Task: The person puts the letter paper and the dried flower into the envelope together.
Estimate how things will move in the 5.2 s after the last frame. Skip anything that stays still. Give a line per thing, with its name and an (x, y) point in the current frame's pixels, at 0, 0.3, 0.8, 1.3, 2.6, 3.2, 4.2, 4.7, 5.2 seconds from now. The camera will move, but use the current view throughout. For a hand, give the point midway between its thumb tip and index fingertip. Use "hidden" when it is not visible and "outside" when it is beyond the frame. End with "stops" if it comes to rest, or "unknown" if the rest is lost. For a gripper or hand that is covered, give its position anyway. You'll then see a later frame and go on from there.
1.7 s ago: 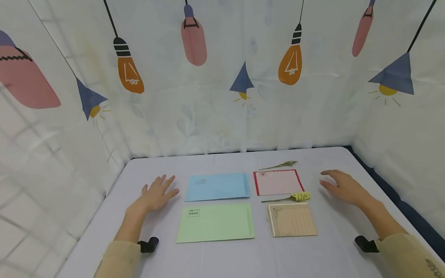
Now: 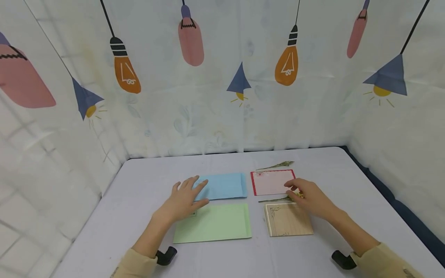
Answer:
left hand: (200, 193) (206, 195) (214, 200) (224, 208) (229, 228) (230, 228) unknown
right hand: (281, 192) (276, 194) (264, 200) (254, 203) (239, 217) stops

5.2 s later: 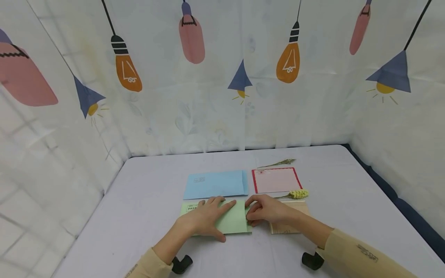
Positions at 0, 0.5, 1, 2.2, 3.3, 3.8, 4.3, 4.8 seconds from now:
beige lined letter paper: (291, 216) (291, 216) (291, 216) (290, 218) (289, 218) (285, 216) (283, 210) (274, 203)
right hand: (239, 214) (255, 207) (273, 203) (295, 209) (296, 209) (295, 207) (293, 200) (285, 194)

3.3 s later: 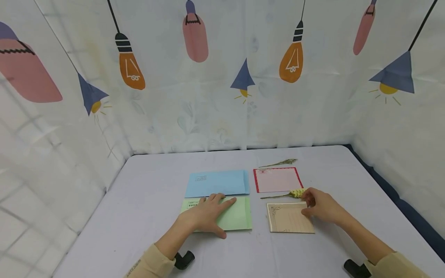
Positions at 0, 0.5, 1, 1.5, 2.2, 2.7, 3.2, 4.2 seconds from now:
beige lined letter paper: (291, 218) (287, 216) (284, 210) (276, 203) (268, 211) (264, 212) (256, 213) (250, 214)
right hand: (298, 209) (296, 206) (295, 199) (287, 193) (276, 200) (272, 202) (264, 203) (250, 204)

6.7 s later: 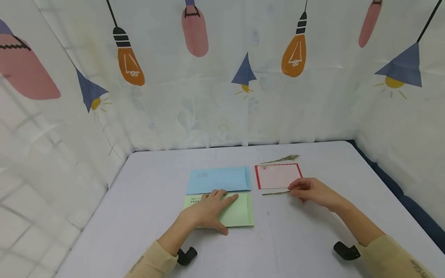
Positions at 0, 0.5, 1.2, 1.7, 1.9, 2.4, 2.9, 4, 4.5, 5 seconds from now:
yellow dried flower: (286, 192) (286, 192) (293, 193) (291, 194) (291, 194) (289, 195) (287, 196) (277, 205) (272, 206) (261, 209)
right hand: (286, 194) (298, 184) (298, 189) (299, 193) (299, 193) (299, 193) (296, 195) (288, 202) (280, 202) (270, 204)

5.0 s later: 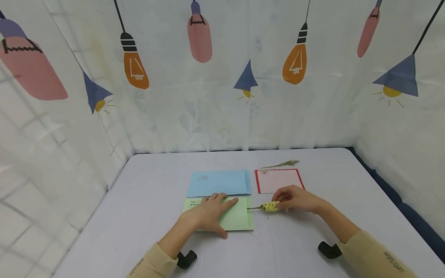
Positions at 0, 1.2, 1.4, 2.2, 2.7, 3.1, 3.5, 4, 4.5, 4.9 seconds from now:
yellow dried flower: (265, 207) (253, 210) (252, 210) (250, 211) (249, 211) hidden hidden hidden hidden hidden
left hand: (227, 220) (227, 220) (227, 220) (227, 219) (227, 220) (227, 219) (227, 219) (227, 219) (231, 207) (229, 191)
right hand: (270, 207) (253, 212) (251, 212) (247, 212) (243, 214) (241, 213) (243, 213) (247, 212) (251, 203) (251, 191)

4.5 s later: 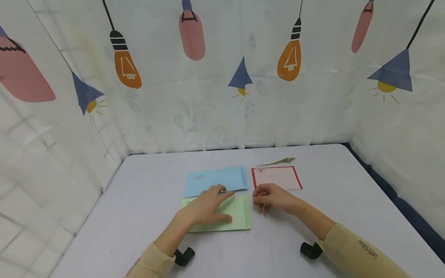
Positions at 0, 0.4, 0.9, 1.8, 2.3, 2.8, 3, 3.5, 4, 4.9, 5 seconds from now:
left hand: (227, 207) (225, 190) (220, 184) (218, 182) (218, 182) (216, 182) stops
right hand: (247, 202) (247, 190) (244, 176) (238, 176) (235, 175) (235, 176) (234, 175) (234, 173) (235, 173) (253, 173) (256, 172)

